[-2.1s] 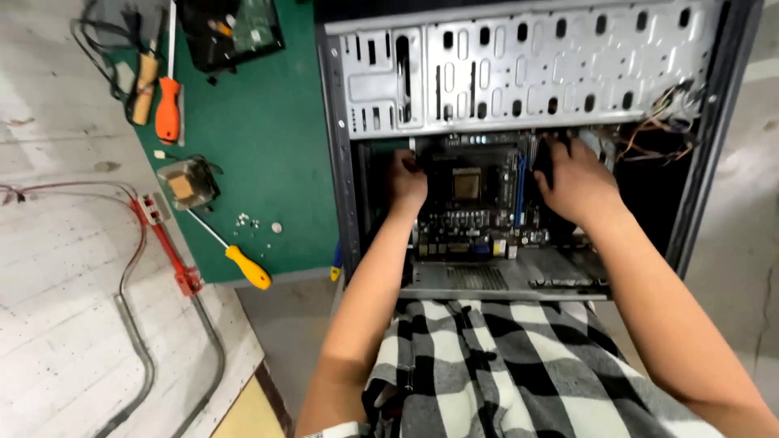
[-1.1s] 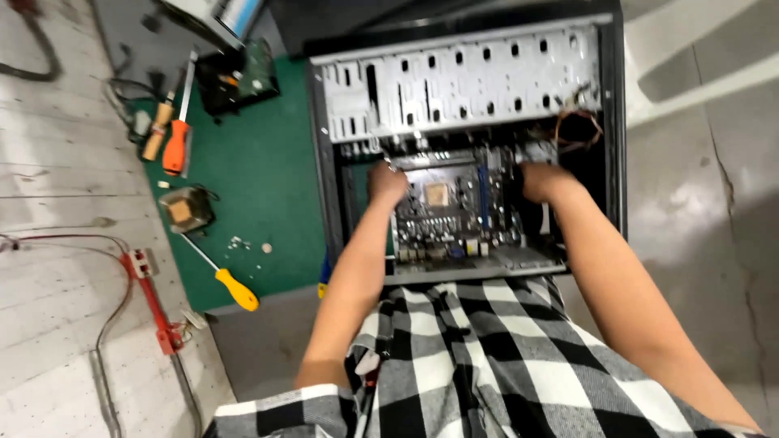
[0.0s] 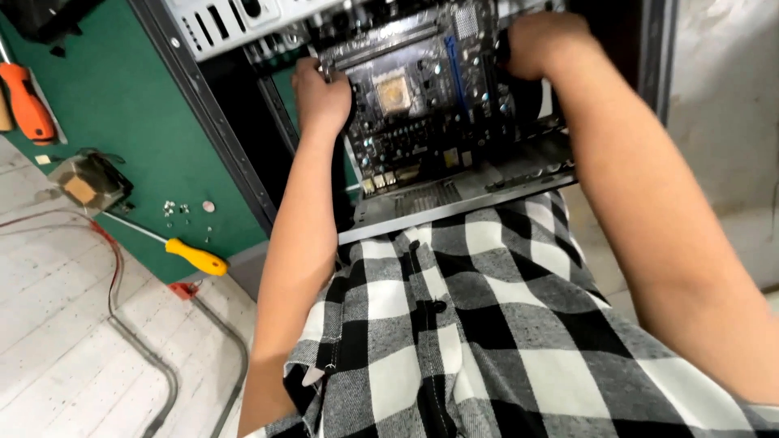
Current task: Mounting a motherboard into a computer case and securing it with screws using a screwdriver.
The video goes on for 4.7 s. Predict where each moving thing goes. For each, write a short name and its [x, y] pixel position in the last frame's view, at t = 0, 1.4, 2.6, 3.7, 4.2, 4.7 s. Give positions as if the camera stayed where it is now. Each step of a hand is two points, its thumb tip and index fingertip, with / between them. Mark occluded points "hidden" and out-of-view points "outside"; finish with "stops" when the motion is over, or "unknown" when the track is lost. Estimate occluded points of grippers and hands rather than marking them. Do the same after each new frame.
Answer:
yellow-handled screwdriver: [174, 246] [174, 246] [164, 288] [253, 233] [253, 240] [259, 220]
left hand: [335, 71]/[318, 60] [201, 260]/[182, 243] [161, 276]/[164, 278] [204, 197]/[188, 209] [177, 200]/[186, 195] [190, 197]/[190, 196]
right hand: [498, 64]/[522, 49] [405, 208]/[399, 173] [230, 314]/[218, 273] [296, 287]/[314, 235] [306, 284]/[314, 231] [319, 263]/[321, 216]

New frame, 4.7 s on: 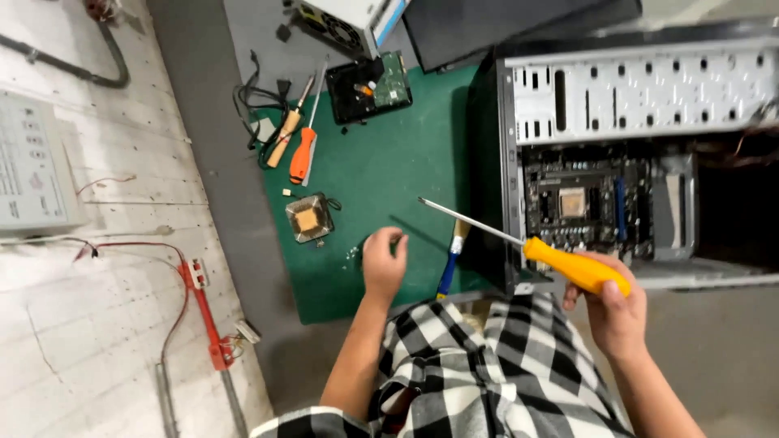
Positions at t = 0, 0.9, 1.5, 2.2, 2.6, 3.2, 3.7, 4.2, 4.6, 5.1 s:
yellow-handled screwdriver: [532, 248] [559, 260] [561, 264] [590, 273] [601, 286] [733, 263] outside [665, 122] [626, 119] [612, 144]
small silver screw: hidden [421, 224] [422, 217] [440, 234] [452, 243] [577, 186] [574, 209] hidden hidden hidden
left hand: [403, 238]/[402, 237] [415, 221]/[422, 221] [408, 214]/[416, 212] [440, 230]/[441, 226] [467, 253]/[474, 241] [572, 181]/[585, 180] [566, 207]/[567, 203] [520, 190]/[522, 185] [517, 184]/[514, 181] [522, 184]/[512, 178]
right hand: [605, 283]/[579, 256] [657, 284]/[608, 264] [665, 293]/[609, 265] [693, 302]/[637, 270] [697, 310]/[639, 283] outside outside [710, 159]/[684, 136] [608, 142]/[612, 119] [591, 154]/[605, 137]

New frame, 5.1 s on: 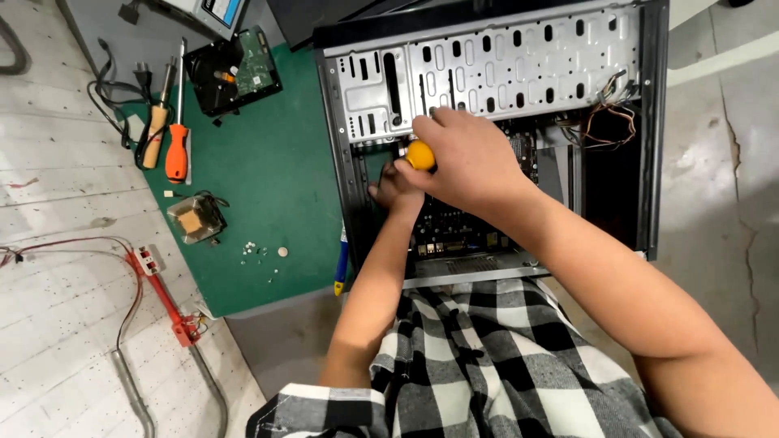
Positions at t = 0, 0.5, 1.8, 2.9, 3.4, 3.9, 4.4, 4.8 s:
yellow-handled screwdriver: [417, 156] [412, 152] [410, 164] [398, 146] [405, 154] [401, 160] [402, 155] [408, 155]
left hand: [412, 169]/[407, 161] [423, 168]/[412, 145] [428, 163]/[423, 155] [416, 164]/[410, 166] [412, 158]/[415, 158] [416, 163]/[419, 155] [418, 162]/[416, 154] [412, 159]/[418, 161]
right hand: [405, 165]/[422, 144] [411, 160]/[431, 145] [419, 148]/[451, 164] [409, 161]/[415, 140] [430, 162]/[411, 139] [429, 172]/[410, 140] [428, 168]/[407, 147] [402, 145]/[438, 135]

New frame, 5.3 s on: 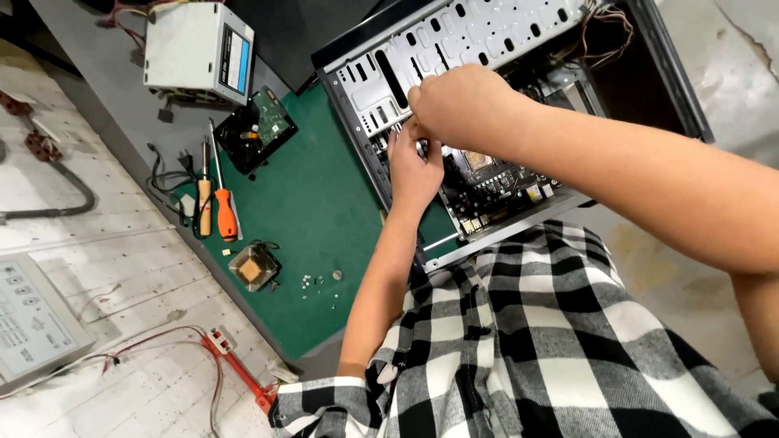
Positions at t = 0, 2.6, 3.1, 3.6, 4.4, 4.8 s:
yellow-handled screwdriver: [421, 131] hidden hidden [536, 154] [528, 188] [531, 189]
small silver screw: hidden hidden hidden [334, 244] [370, 262] [380, 259]
left hand: [431, 135]/[436, 132] [337, 286]/[327, 283] [327, 288]/[331, 292] [331, 250]/[332, 241] [372, 263]/[366, 263] [379, 262]/[377, 262]

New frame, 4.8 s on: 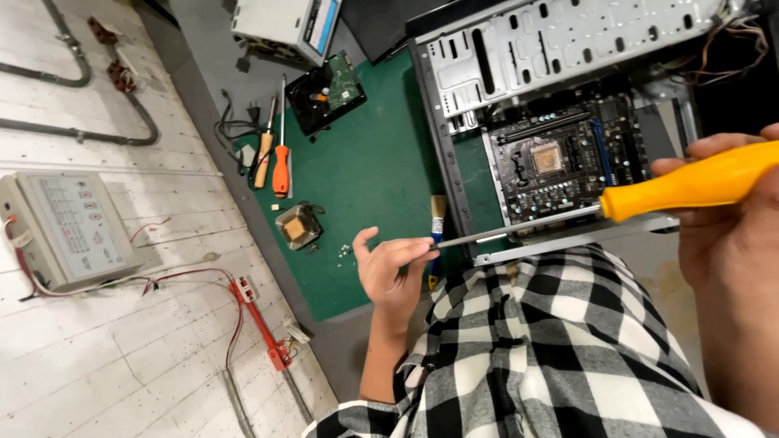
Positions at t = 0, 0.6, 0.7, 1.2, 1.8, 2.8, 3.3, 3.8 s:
yellow-handled screwdriver: [607, 206] [652, 193] [661, 185] [569, 211] [558, 215] [539, 219] [539, 217] [529, 214]
small silver screw: [431, 246] [511, 201] [524, 194] [519, 209] [515, 208] hidden hidden hidden
left hand: [429, 248]/[428, 248] [482, 229]/[470, 196] [473, 227]/[469, 203] [474, 224]/[471, 206] [473, 222]/[470, 207] [551, 230]/[545, 206] [544, 234]/[550, 196] [536, 224]/[537, 212]
right hand: [778, 170]/[756, 131] outside outside/[772, 139] [593, 221]/[608, 195] [573, 230]/[587, 203] [545, 261]/[552, 185] [533, 230]/[567, 211] [555, 236]/[528, 221]

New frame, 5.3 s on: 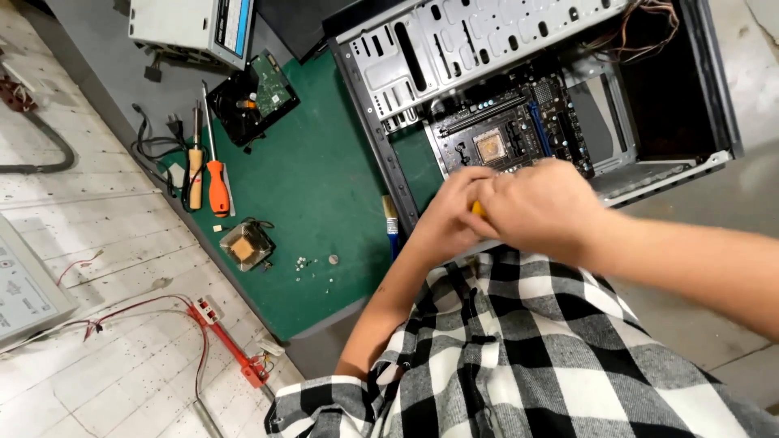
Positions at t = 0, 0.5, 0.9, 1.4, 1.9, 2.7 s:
yellow-handled screwdriver: [478, 208] [479, 211] [488, 194] [479, 208] [479, 194] [487, 210]
left hand: [500, 226]/[504, 187] [500, 224]/[499, 184] [478, 208]/[493, 172] [493, 222]/[493, 176] [494, 209]/[473, 152] [492, 224]/[502, 168]
right hand: [465, 214]/[495, 192] [488, 208]/[501, 196] [533, 223]/[474, 202] [476, 211]/[498, 194] [518, 203]/[480, 205] [538, 230]/[484, 221]

